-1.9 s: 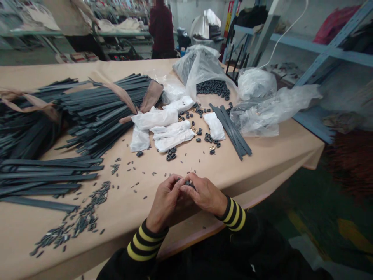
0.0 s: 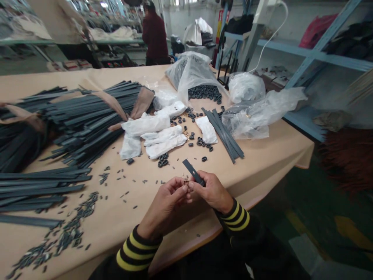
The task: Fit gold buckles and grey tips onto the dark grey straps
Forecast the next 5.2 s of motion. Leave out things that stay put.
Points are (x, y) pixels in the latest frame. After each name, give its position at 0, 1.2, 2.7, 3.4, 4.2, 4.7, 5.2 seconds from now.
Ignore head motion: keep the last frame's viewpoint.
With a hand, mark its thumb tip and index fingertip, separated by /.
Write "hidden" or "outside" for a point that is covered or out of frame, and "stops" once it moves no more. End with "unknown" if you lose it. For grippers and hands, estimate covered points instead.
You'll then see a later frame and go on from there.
dark grey strap: (201, 182) (197, 206) (177, 198) (175, 197) (183, 224) (189, 202) (206, 193)
gold buckle: (186, 183) (168, 189) (181, 199) (182, 199) (178, 211) (168, 202) (163, 194)
left hand: (190, 187)/(189, 187) (168, 188)/(168, 196) (177, 198)/(181, 200) (182, 200)/(181, 201) (183, 216)/(180, 217) (174, 194)/(171, 201) (173, 191)/(171, 202)
right hand: (191, 184)/(191, 185) (187, 199)/(180, 201) (185, 202)/(184, 202) (184, 203)/(188, 199) (180, 214)/(186, 213) (179, 204)/(181, 211) (193, 172)/(192, 172)

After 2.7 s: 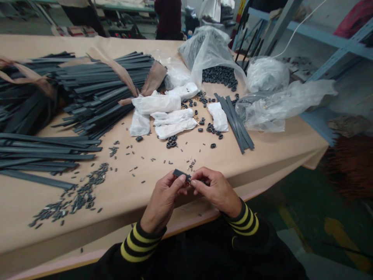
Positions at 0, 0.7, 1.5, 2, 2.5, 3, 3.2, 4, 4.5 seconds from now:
dark grey strap: (185, 177) (184, 177) (190, 201) (197, 183) (214, 177) (209, 175) (195, 172) (212, 180) (211, 176)
gold buckle: (189, 180) (191, 180) (186, 189) (177, 180) (172, 172) (173, 170) (171, 170) (173, 175) (173, 176)
small grey loop tip: (213, 145) (213, 145) (213, 145) (213, 145) (211, 147) (209, 148) (197, 165) (189, 176) (186, 176)
left hand: (186, 177)/(189, 181) (191, 180)/(189, 181) (191, 194)/(187, 195) (183, 174)/(179, 180) (182, 171)/(179, 181) (181, 169)/(179, 176) (180, 169)/(180, 175) (181, 174)/(180, 178) (182, 175)/(181, 179)
right hand: (193, 182)/(191, 182) (192, 183)/(196, 180) (188, 192)/(193, 193) (188, 183)/(188, 190) (202, 156)/(200, 156) (211, 150)/(206, 149) (199, 167)/(195, 167) (188, 175)/(191, 174) (188, 177)/(187, 175)

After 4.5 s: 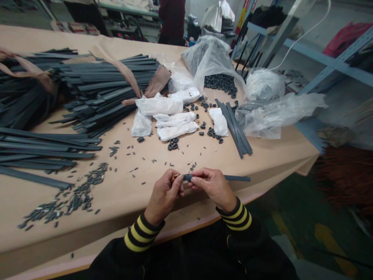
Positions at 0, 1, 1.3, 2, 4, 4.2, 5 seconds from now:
dark grey strap: (213, 179) (212, 169) (207, 183) (199, 186) hidden hidden (23, 137)
dark grey strap: hidden hidden hidden hidden (230, 119) (221, 143) (198, 201)
small grey loop tip: hidden hidden (200, 181) (192, 185) hidden hidden hidden
small grey loop tip: (189, 178) (183, 179) (188, 181) (182, 182) hidden hidden hidden
left hand: (184, 177)/(182, 181) (186, 180)/(186, 180) (185, 179)/(185, 184) (190, 182)/(186, 186) unknown
right hand: (191, 179)/(189, 177) (188, 175)/(186, 181) (203, 171)/(201, 170) (197, 188)/(199, 199) (235, 136)/(234, 138) (220, 149)/(221, 152) (205, 208)/(207, 208)

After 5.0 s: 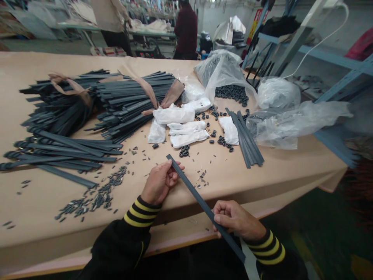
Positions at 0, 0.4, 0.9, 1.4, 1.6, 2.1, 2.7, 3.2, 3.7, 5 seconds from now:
dark grey strap: (207, 210) (214, 211) (196, 230) (196, 235) (199, 231) (209, 209) (209, 196) (215, 211) (207, 209) (201, 194)
left hand: (173, 160)/(179, 164) (176, 163)/(178, 163) (186, 173)/(190, 181) (187, 175)/(187, 180) (187, 174)/(185, 178) (186, 173)/(185, 176) (175, 163)/(174, 167) (179, 166)/(177, 174) (181, 167)/(178, 177) (170, 155)/(167, 162)
right hand: (214, 218)/(216, 218) (221, 216)/(215, 212) (211, 198)/(208, 205) (191, 212)/(196, 215) (193, 196)/(194, 197) (192, 188)/(191, 187) (198, 187)/(194, 188) (189, 183)/(187, 191) (186, 182)/(184, 184) (210, 165)/(196, 179)

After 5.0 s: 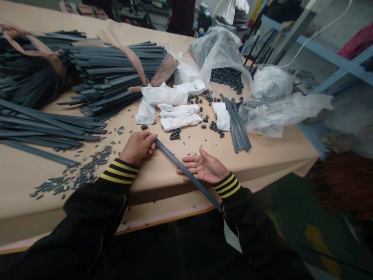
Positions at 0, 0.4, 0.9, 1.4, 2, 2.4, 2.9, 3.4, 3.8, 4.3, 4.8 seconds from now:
dark grey strap: (189, 176) (188, 175) (188, 188) (185, 179) (183, 180) (183, 176) (187, 171) (190, 166) (192, 169) (209, 167) (221, 176)
small grey loop tip: hidden hidden hidden hidden hidden hidden hidden hidden hidden (201, 124) (204, 132)
left hand: (159, 137)/(156, 144) (159, 137)/(156, 143) (172, 143)/(169, 150) (160, 143)/(162, 143) (158, 141)/(160, 139) (161, 142)/(162, 140) (172, 149)/(170, 152) (178, 154)/(179, 155) (180, 157)/(181, 162) (199, 128)/(202, 127) (203, 133)/(202, 136)
right hand: (200, 149)/(185, 161) (201, 148)/(186, 161) (178, 158)/(172, 164) (178, 167)/(178, 166) (188, 168)/(182, 169) (183, 172)/(179, 165) (177, 164)/(175, 164) (179, 159)/(179, 161) (181, 160)/(183, 162) (203, 143)/(200, 149) (212, 144)/(207, 148)

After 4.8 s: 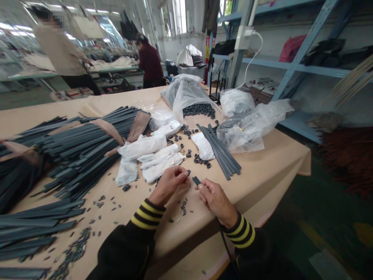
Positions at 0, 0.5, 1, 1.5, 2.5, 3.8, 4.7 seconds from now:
dark grey strap: (219, 220) (206, 226) (216, 236) (225, 240) (192, 225) (214, 201) (218, 209)
small grey loop tip: (188, 172) (177, 202) (173, 213) (179, 219) (172, 213) hidden hidden
white wrapped packet: (162, 167) (162, 167) (162, 167) (162, 167) (162, 167) (139, 176) (146, 187)
handful of gold buckles: hidden hidden hidden hidden hidden (177, 155) (184, 190)
left hand: (188, 173)/(188, 176) (177, 204)/(176, 198) (175, 213)/(174, 212) (180, 218)/(180, 220) (180, 214)/(181, 220) (174, 148)/(176, 147) (182, 190)/(183, 192)
right hand: (198, 184)/(195, 188) (185, 206)/(183, 216) (187, 212)/(184, 220) (189, 222)/(195, 230) (177, 212)/(176, 209) (204, 181)/(203, 188) (205, 180)/(203, 183)

